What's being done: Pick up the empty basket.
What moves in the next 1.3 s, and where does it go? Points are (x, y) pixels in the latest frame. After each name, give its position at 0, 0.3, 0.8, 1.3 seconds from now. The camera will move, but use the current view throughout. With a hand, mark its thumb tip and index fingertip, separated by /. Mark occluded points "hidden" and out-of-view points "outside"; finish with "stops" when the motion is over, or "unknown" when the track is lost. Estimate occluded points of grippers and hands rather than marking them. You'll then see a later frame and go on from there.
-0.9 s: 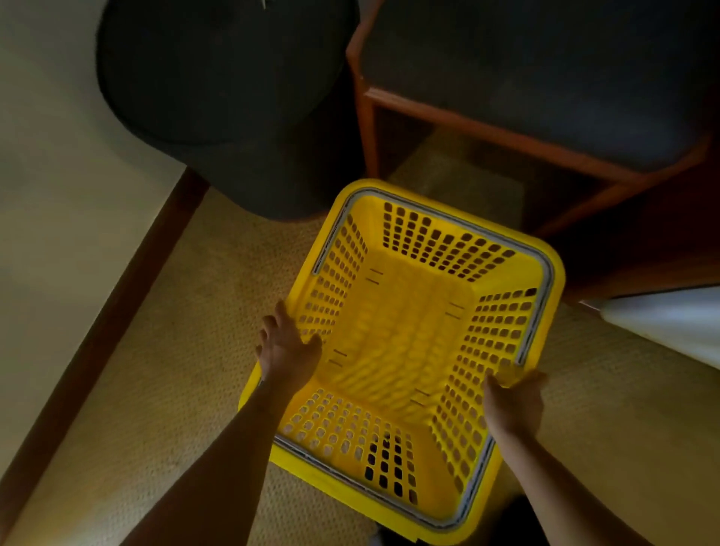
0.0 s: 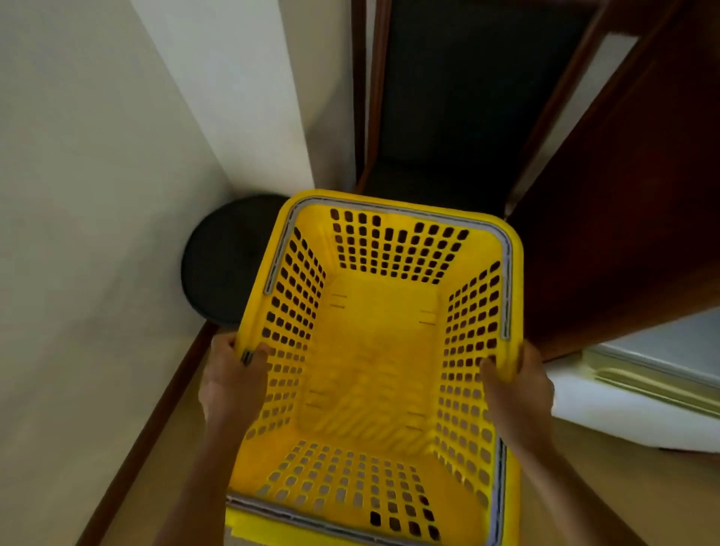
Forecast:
yellow plastic basket: (375, 369) (406, 286) (433, 211) (439, 174)
left hand: (261, 340)/(242, 341) (296, 241)/(279, 238) (345, 165)/(328, 166) (365, 132)/(349, 132)
right hand: (488, 360)/(494, 355) (523, 282)/(538, 270) (526, 206)/(557, 191) (528, 170)/(552, 159)

